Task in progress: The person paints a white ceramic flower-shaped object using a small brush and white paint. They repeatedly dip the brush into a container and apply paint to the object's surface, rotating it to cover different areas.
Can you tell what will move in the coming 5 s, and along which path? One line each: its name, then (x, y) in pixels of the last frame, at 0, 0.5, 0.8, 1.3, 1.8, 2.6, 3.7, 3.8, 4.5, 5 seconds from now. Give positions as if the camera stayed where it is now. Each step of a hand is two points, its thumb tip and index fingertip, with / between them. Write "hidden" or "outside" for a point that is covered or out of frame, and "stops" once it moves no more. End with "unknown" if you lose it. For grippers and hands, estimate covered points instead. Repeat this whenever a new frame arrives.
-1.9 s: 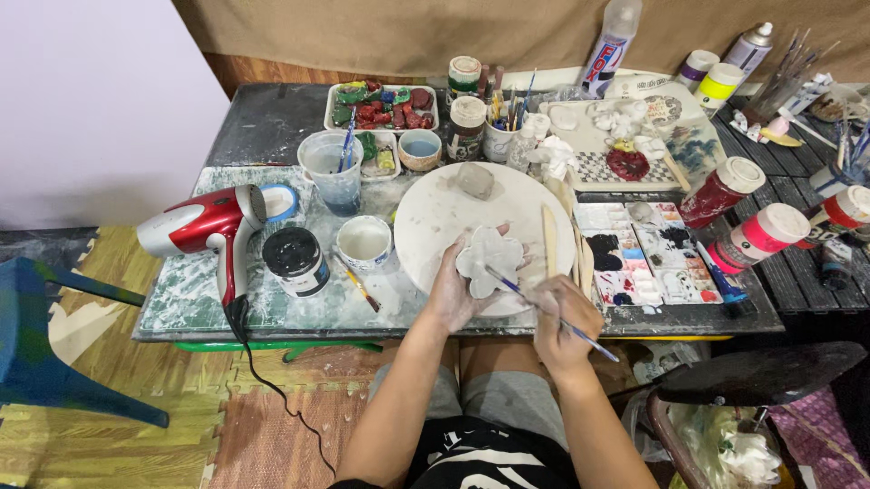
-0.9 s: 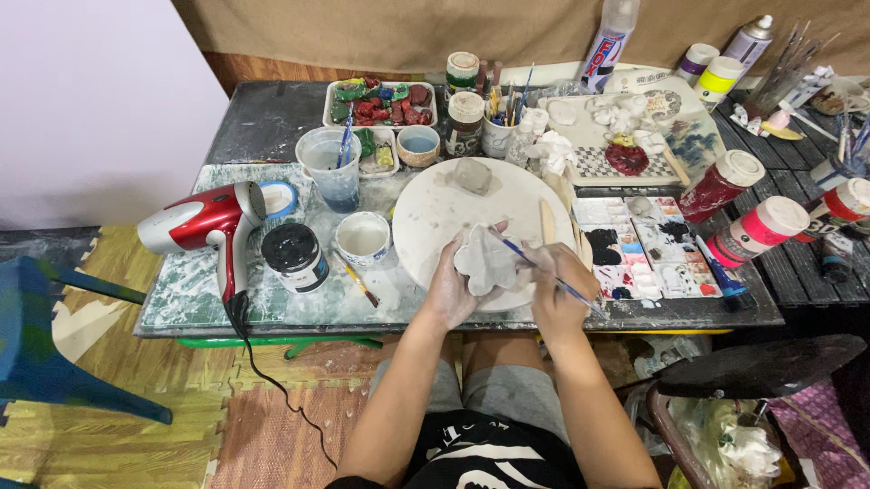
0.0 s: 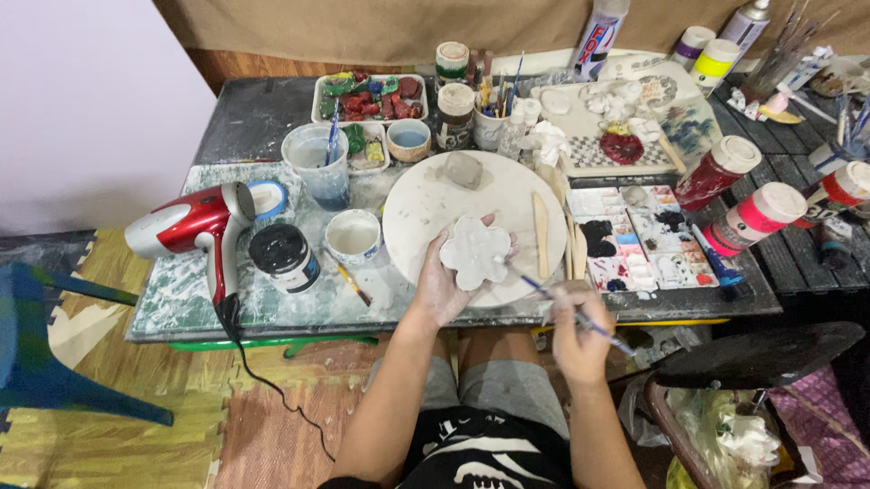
thin blue paintbrush: (568, 308) (557, 316) (555, 298) (566, 296) (551, 322) (547, 300) (548, 287) (554, 305) (568, 292) (534, 340)
right hand: (558, 291)/(553, 298) (555, 301)/(551, 308) (566, 287)/(554, 300) (555, 280)/(553, 289) (531, 301)/(527, 304) (544, 288)/(536, 293) (535, 278)/(531, 270) (543, 287)/(534, 283) (568, 280)/(555, 292) (525, 314)/(519, 315)

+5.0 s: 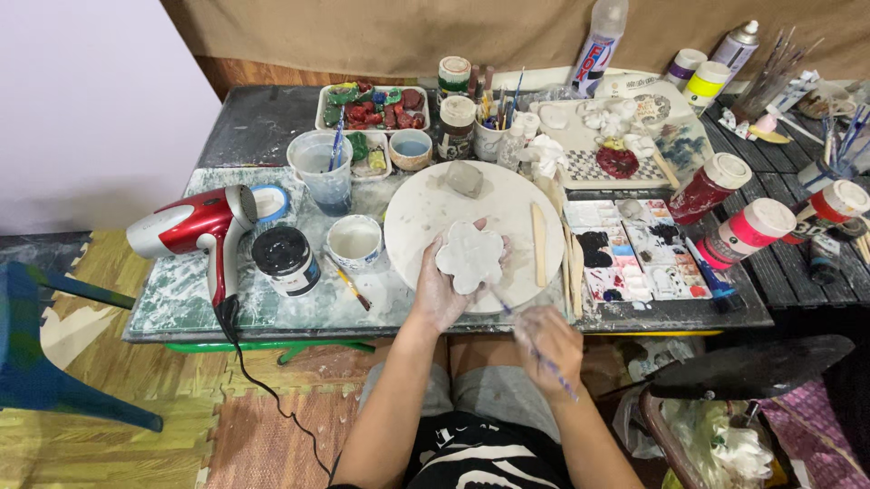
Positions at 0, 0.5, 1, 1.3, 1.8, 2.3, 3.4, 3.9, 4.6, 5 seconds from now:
white clay flower: (469, 255) (470, 255) (471, 257) (470, 254) (471, 255) (469, 257) (476, 261) (475, 260) (480, 241) (485, 257)
thin blue paintbrush: (533, 344) (536, 334) (567, 312) (522, 347) (530, 323) (531, 320) (549, 253) (706, 291) (691, 299) (696, 303)
left hand: (440, 234)/(485, 222) (438, 235)/(482, 223) (440, 236)/(483, 224) (437, 234)/(482, 221) (439, 236)/(482, 221) (438, 232)/(485, 220) (447, 236)/(488, 225) (446, 237)/(492, 227) (485, 253)/(470, 200) (492, 285)/(482, 209)
right hand: (524, 318)/(518, 318) (523, 314)/(518, 319) (562, 299)/(550, 296) (512, 327)/(506, 329) (519, 301)/(509, 302) (521, 296)/(513, 297) (549, 241)/(538, 253) (721, 275)/(699, 283) (704, 283)/(684, 292) (704, 288)/(685, 296)

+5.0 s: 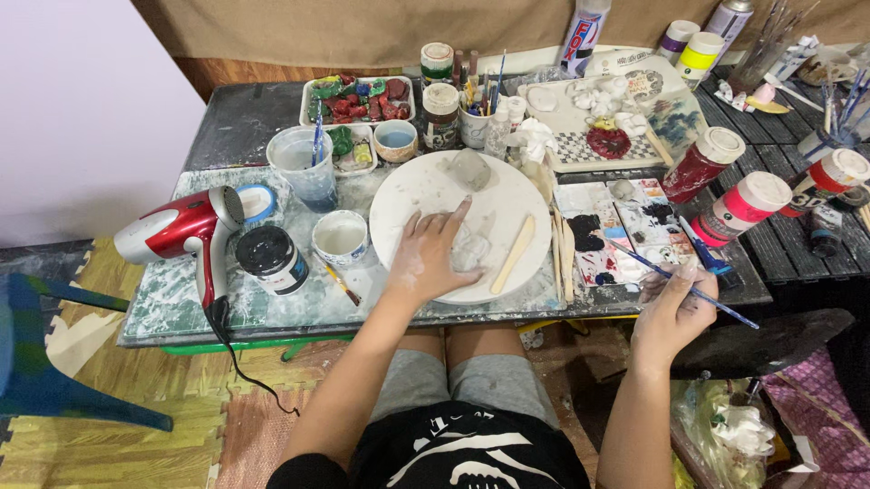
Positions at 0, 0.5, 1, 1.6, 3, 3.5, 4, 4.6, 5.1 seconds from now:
white clay flower: (469, 246) (455, 249) stops
thin blue paintbrush: (682, 283) (678, 278) (714, 285) (669, 276) (471, 243) (468, 236) (463, 237) (476, 237) (517, 231)
left hand: (478, 274)/(463, 197) (457, 284)/(438, 204) (442, 283)/(417, 211) (434, 284)/(416, 217) (439, 282)/(402, 212) stops
right hand: (690, 267)/(672, 276) (684, 262)/(672, 269) (720, 273)/(710, 282) (666, 265)/(673, 273) (461, 238)/(468, 245) (459, 236)/(465, 235) (458, 241)/(463, 241) (471, 235)/(473, 241) (516, 220)/(512, 232)

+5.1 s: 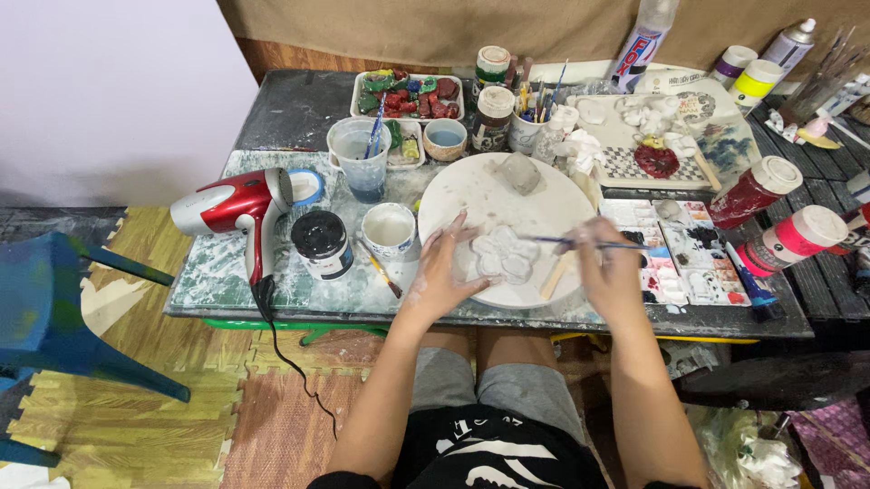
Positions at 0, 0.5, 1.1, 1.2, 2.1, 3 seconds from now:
thin blue paintbrush: (578, 242) (659, 275) (797, 337) (785, 334) (733, 297) (535, 257)
right hand: (578, 231)/(572, 243) (654, 262)/(642, 258) (798, 315)/(785, 329) (783, 316)/(778, 326) (731, 286)/(729, 295) (529, 258)/(532, 253)

